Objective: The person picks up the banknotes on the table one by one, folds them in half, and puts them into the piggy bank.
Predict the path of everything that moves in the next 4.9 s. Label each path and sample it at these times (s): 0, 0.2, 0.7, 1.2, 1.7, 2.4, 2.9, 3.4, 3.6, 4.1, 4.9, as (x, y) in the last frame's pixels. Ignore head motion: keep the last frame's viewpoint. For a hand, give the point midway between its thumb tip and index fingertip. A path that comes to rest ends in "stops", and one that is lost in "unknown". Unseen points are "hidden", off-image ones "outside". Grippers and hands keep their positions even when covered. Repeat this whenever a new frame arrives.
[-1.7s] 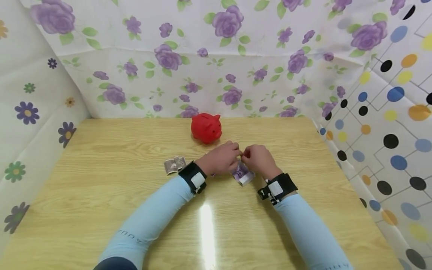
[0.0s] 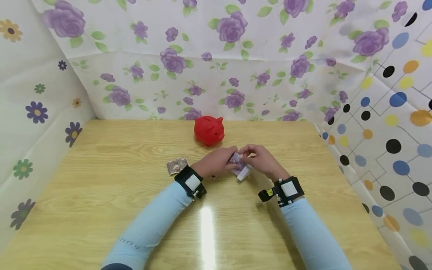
purple and white banknote: (240, 167) (232, 157) (221, 143) (222, 140) (224, 145) (224, 143) (230, 144) (223, 146) (224, 145) (224, 145) (212, 162)
left hand: (234, 162) (227, 156) (213, 144) (204, 140) (198, 147) (198, 146) (199, 141) (199, 139) (200, 143) (199, 144) (203, 151)
right hand: (237, 157) (231, 147) (224, 144) (234, 140) (242, 146) (244, 147) (253, 138) (242, 139) (243, 142) (243, 145) (221, 157)

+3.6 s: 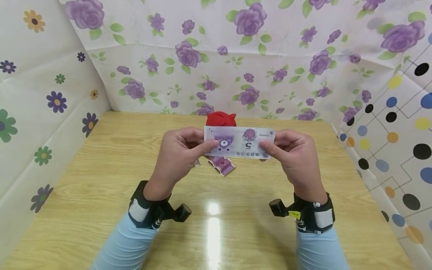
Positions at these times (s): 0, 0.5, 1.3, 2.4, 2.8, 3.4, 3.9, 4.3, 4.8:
purple and white banknote: (239, 143) (239, 142) (227, 159) (235, 146) (233, 145) (230, 151) (231, 162) (234, 163) (235, 167)
left hand: (214, 139) (214, 140) (217, 147) (216, 137) (220, 143) (221, 149) (222, 154) (224, 152) (226, 155)
right hand: (258, 140) (259, 143) (236, 154) (248, 137) (241, 143) (238, 150) (239, 152) (241, 151) (235, 153)

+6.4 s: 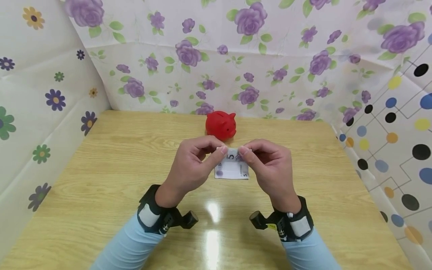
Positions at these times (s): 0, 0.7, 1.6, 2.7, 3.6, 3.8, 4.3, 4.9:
purple and white banknote: (232, 164) (231, 158) (234, 154) (233, 158) (232, 155) (233, 155) (232, 160) (232, 163)
left hand: (224, 151) (229, 150) (222, 141) (224, 150) (221, 147) (222, 146) (225, 152) (228, 153)

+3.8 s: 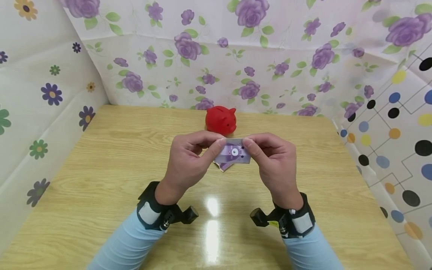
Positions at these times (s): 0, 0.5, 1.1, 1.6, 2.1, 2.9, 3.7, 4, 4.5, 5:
purple and white banknote: (234, 151) (232, 156) (233, 160) (240, 152) (243, 149) (236, 138) (233, 137) (235, 142) (235, 148) (235, 152)
left hand: (222, 143) (225, 148) (228, 150) (222, 138) (227, 152) (221, 144) (222, 143) (223, 145) (223, 146) (230, 152)
right hand: (241, 141) (237, 146) (232, 150) (242, 143) (245, 138) (245, 143) (241, 144) (242, 146) (239, 147) (233, 151)

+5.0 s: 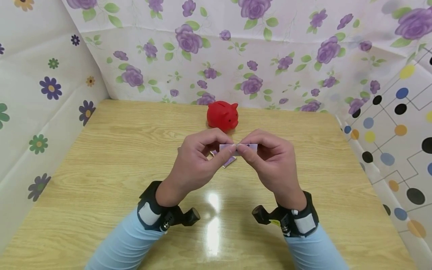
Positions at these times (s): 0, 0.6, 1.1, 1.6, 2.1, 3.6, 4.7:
purple and white banknote: (238, 149) (237, 147) (238, 145) (235, 142) (236, 138) (236, 145) (239, 140)
left hand: (232, 149) (228, 146) (226, 144) (235, 146) (229, 139) (227, 142) (223, 135)
right hand: (236, 148) (239, 146) (243, 143) (238, 137) (240, 139) (239, 142) (250, 136)

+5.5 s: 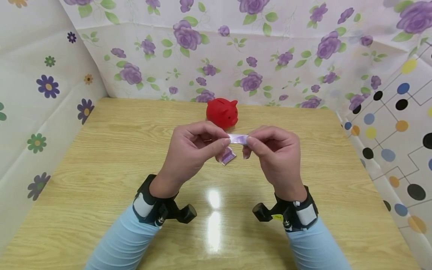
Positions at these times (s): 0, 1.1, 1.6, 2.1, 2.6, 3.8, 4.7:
left hand: (224, 139) (230, 147) (228, 143) (229, 142) (230, 142) (223, 132) (231, 146)
right hand: (246, 138) (234, 146) (239, 142) (239, 140) (235, 141) (240, 136) (235, 146)

